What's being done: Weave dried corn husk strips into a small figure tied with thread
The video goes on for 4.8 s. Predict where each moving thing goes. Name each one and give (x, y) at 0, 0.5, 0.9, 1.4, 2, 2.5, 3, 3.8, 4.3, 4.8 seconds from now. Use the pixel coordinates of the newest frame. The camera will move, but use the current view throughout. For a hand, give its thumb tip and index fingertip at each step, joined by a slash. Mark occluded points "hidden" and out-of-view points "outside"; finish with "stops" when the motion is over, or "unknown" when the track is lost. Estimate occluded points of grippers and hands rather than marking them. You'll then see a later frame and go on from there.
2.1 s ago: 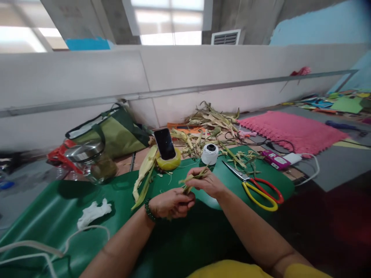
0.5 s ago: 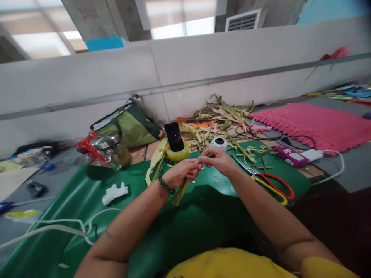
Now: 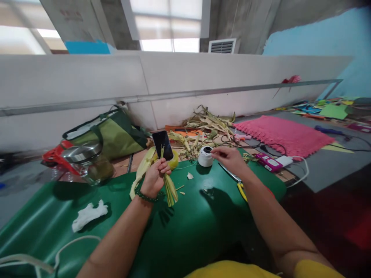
bundle of corn husk strips: (167, 179) (151, 174) (153, 173) (150, 174) (165, 180) (158, 181) (165, 184) (169, 192) (163, 188) (177, 185)
strand of white thread: (187, 165) (170, 173) (167, 164) (162, 163) (177, 167) (201, 135) (173, 169) (179, 172) (178, 168) (180, 168)
left hand: (163, 158)/(162, 161) (146, 153)/(144, 159) (148, 154)/(148, 159) (144, 154)/(144, 158) (176, 164)/(173, 172) (165, 159)/(165, 166) (172, 163)/(172, 170) (182, 177)/(176, 188) (176, 171)/(173, 183) (183, 179)/(175, 187)
right hand: (211, 154)/(210, 153) (173, 168)/(174, 169) (171, 164)/(172, 163) (169, 160)/(169, 163) (178, 167)/(178, 170) (230, 113)/(227, 118) (176, 172)/(176, 176) (177, 167)/(179, 169) (180, 171)/(182, 176) (181, 174)/(183, 179)

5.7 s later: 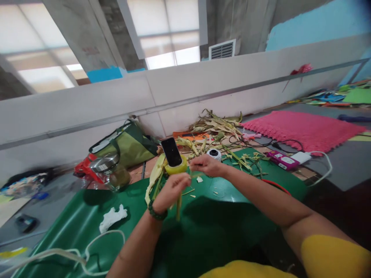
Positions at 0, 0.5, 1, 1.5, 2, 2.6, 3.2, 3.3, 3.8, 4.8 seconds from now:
bundle of corn husk strips: (181, 195) (190, 187) (186, 178) (183, 170) (203, 205) (197, 213) (201, 213) (198, 215) (197, 216) (204, 218)
strand of white thread: (191, 171) (192, 174) (187, 174) (183, 174) (189, 176) (198, 183) (196, 183) (196, 183) (198, 184) (198, 187)
right hand: (190, 178)/(193, 182) (192, 178)/(194, 183) (190, 180)/(192, 184) (184, 172)/(183, 176) (190, 177)/(197, 180) (199, 182)/(201, 186) (199, 181)/(200, 185) (200, 185)/(197, 184) (202, 187)/(197, 178) (199, 188)/(201, 192)

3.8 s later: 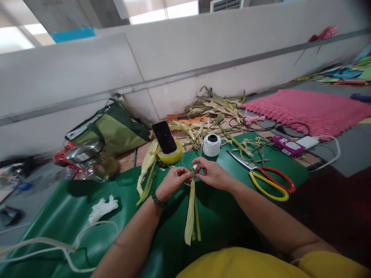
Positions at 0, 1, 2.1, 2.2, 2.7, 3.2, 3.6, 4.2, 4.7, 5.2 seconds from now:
bundle of corn husk strips: (192, 207) (199, 210) (215, 202) (211, 206) (211, 204) (201, 203) (188, 208) (200, 206) (196, 206) (195, 208)
left hand: (196, 173)/(191, 178) (196, 177)/(189, 177) (190, 172)/(192, 177) (190, 172)/(192, 178) (192, 173)/(192, 178) (192, 166)/(185, 171) (194, 166)/(188, 172) (198, 168)/(192, 173) (195, 175)/(196, 178) (196, 174)/(195, 180)
right hand: (198, 175)/(192, 166) (194, 177)/(196, 181) (193, 173)/(192, 175) (194, 173)/(194, 175) (195, 172)/(196, 176) (201, 175)/(204, 180) (199, 170)/(202, 176) (199, 172)/(203, 176) (197, 175)/(199, 180) (197, 178)/(194, 169)

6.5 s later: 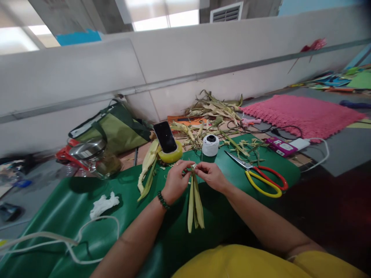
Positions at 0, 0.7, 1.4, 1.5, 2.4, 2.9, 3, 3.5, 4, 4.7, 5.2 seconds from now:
bundle of corn husk strips: (195, 201) (200, 202) (202, 200) (204, 201) (202, 201) (203, 201) (202, 202) (200, 200) (201, 201) (203, 201) (205, 201)
left hand: (190, 171)/(195, 167) (191, 172)/(195, 168) (190, 173)/(195, 173) (191, 174)/(195, 175) (192, 175)/(191, 169) (197, 171)/(194, 176) (198, 169)/(195, 176) (194, 179)/(193, 174) (199, 179)/(193, 170) (194, 175)/(195, 171) (198, 174)/(195, 177)

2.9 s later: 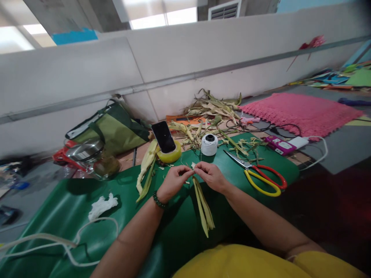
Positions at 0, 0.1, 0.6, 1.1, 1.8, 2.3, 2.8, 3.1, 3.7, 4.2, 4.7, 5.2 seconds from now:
bundle of corn husk strips: (202, 201) (201, 202) (199, 201) (200, 201) (202, 201) (203, 201) (202, 199) (202, 199) (198, 198) (198, 205) (208, 188) (187, 197)
strand of white thread: (193, 170) (193, 171) (193, 170) (193, 170) (194, 169) (196, 170) (195, 170) (194, 170) (199, 171) (190, 176) (196, 169) (200, 165)
left hand: (196, 171)/(193, 176) (196, 169)/(194, 176) (193, 179)/(192, 174) (197, 179)/(191, 170) (193, 175)/(194, 171) (196, 174)/(193, 177) (192, 171)/(192, 176) (188, 170)/(187, 177) (191, 167)/(190, 175) (200, 176)/(194, 165) (196, 170)/(190, 169) (197, 168)/(190, 169)
right hand: (194, 169)/(195, 174) (194, 169)/(195, 174) (194, 169)/(195, 175) (193, 169)/(194, 175) (194, 169)/(196, 174) (193, 169)/(195, 174) (196, 170)/(197, 173) (196, 170)/(196, 174) (205, 168)/(205, 173) (194, 174)/(192, 177) (198, 167)/(196, 171) (204, 163)/(203, 168)

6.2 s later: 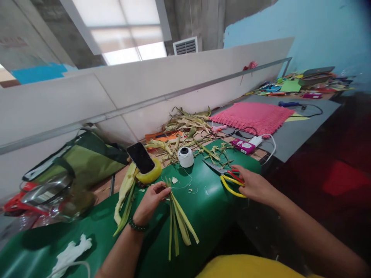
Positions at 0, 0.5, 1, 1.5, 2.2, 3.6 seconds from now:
bundle of corn husk strips: (177, 215) (175, 213) (171, 213) (172, 223) (171, 227) (168, 235)
red and yellow handled scissors: (228, 178) (240, 200) (223, 216) (210, 211) (208, 205) (212, 171)
strand of white thread: (181, 187) (183, 181) (176, 177) (177, 181) (177, 181) (193, 177)
left hand: (175, 187)/(169, 189) (172, 185)/(166, 187) (163, 183)/(161, 186) (162, 187)/(162, 186) (163, 188)/(163, 189) (159, 208)/(157, 207)
right hand: (245, 188)/(232, 169) (234, 207)/(221, 192) (218, 247)/(208, 209) (201, 237)/(199, 205) (198, 223)/(199, 197) (207, 182)/(205, 178)

